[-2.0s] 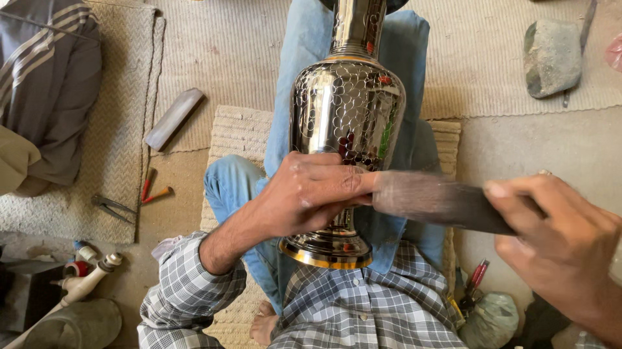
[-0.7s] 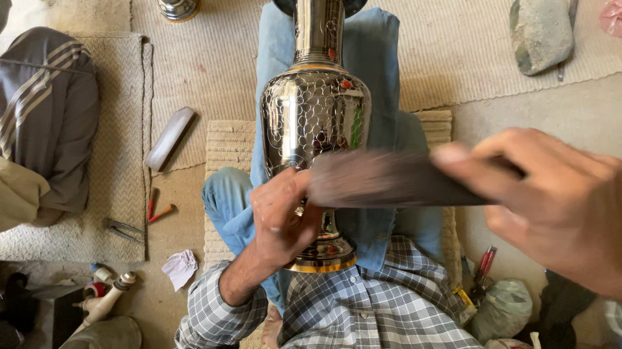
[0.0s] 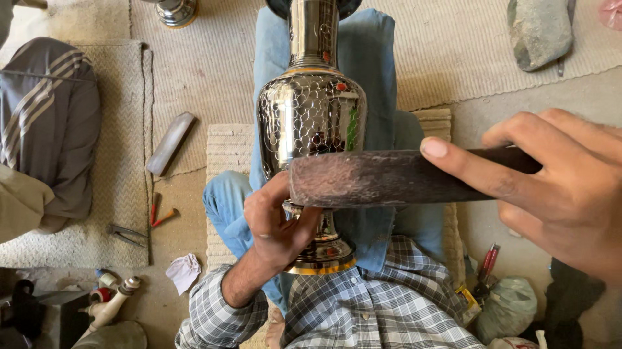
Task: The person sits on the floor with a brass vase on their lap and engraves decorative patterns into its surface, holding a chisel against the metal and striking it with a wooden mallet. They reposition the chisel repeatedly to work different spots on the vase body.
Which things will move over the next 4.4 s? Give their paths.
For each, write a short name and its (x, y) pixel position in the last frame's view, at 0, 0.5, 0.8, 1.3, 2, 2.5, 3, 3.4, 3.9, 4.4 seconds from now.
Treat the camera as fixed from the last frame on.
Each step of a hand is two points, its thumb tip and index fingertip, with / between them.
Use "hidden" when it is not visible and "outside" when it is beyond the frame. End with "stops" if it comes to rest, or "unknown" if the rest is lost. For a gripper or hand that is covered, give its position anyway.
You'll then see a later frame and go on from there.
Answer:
dark wooden mallet: (413, 177) (410, 177) (485, 144) (450, 177) (463, 220) (475, 242) (461, 169) (405, 181) (423, 179) (421, 176)
red-handled metal chisel: (293, 207) (322, 192) (339, 183) (369, 180) (383, 208) (336, 163) (322, 173) hidden hidden hidden
left hand: (322, 193)/(293, 177) (325, 192)/(321, 179) (330, 190)/(336, 172) (342, 190)/(374, 161) (365, 217)/(407, 208) (335, 169)/(351, 149) (324, 180)/(326, 162) (311, 189)/(310, 172) (318, 187)/(289, 173) (324, 185)/(327, 174)
right hand: (514, 188)/(429, 145) (507, 196)/(430, 143) (504, 180)/(526, 121) (461, 209)/(481, 158) (426, 228)/(437, 224) (424, 227)/(440, 224) (451, 210)/(508, 170) (491, 204)/(444, 168) (528, 204)/(461, 169) (506, 208)/(467, 160)

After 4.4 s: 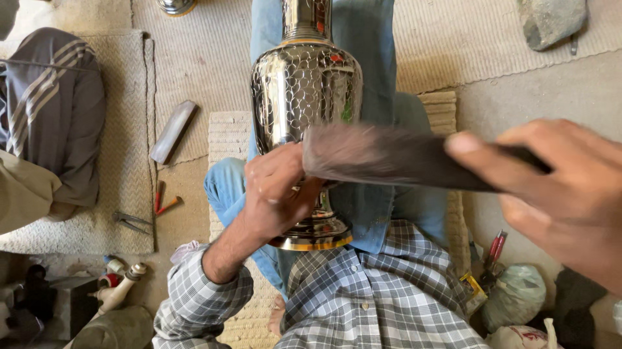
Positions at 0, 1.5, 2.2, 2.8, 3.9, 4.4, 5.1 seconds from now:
dark wooden mallet: (423, 158) (463, 149) (402, 175) (414, 155) (431, 169) (483, 202) (426, 236)
red-handled metal chisel: hidden (328, 150) hidden hidden (357, 165) (380, 184) (377, 202)
left hand: (324, 168)/(326, 157) (331, 160)/(333, 142) (310, 177)/(286, 173) (309, 180)/(279, 164) (346, 175)/(372, 147) (360, 191)/(402, 179) (361, 205)/(401, 199)
right hand: (512, 189)/(469, 138) (468, 186)/(519, 140) (514, 183)/(430, 157) (501, 173)/(463, 120) (463, 194)/(469, 151) (432, 212)/(445, 210) (401, 224)/(436, 219)

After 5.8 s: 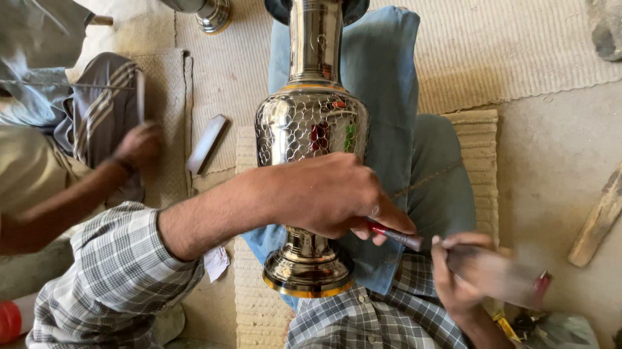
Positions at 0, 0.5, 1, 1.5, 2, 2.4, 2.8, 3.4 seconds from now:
dark wooden mallet: (491, 272) (491, 261) (509, 215) (542, 269) (506, 237) (446, 237) (477, 231) (495, 247)
red-handled metal chisel: (387, 232) (391, 202) (374, 192) (380, 198) (391, 219) (391, 227) (392, 211) (392, 222)
left hand: (374, 241)/(418, 237) (380, 209)/(413, 202) (367, 206)/(386, 170) (375, 208)/(403, 180) (375, 229)/(419, 210) (375, 233)/(420, 223) (375, 220)/(402, 211) (380, 222)/(420, 219)
right hand: (437, 239)/(451, 240) (444, 243)/(465, 238) (444, 243)/(482, 229) (468, 250)/(555, 240) (435, 249)/(486, 235) (422, 255)/(446, 255) (423, 249)/(459, 235) (427, 252)/(483, 242)

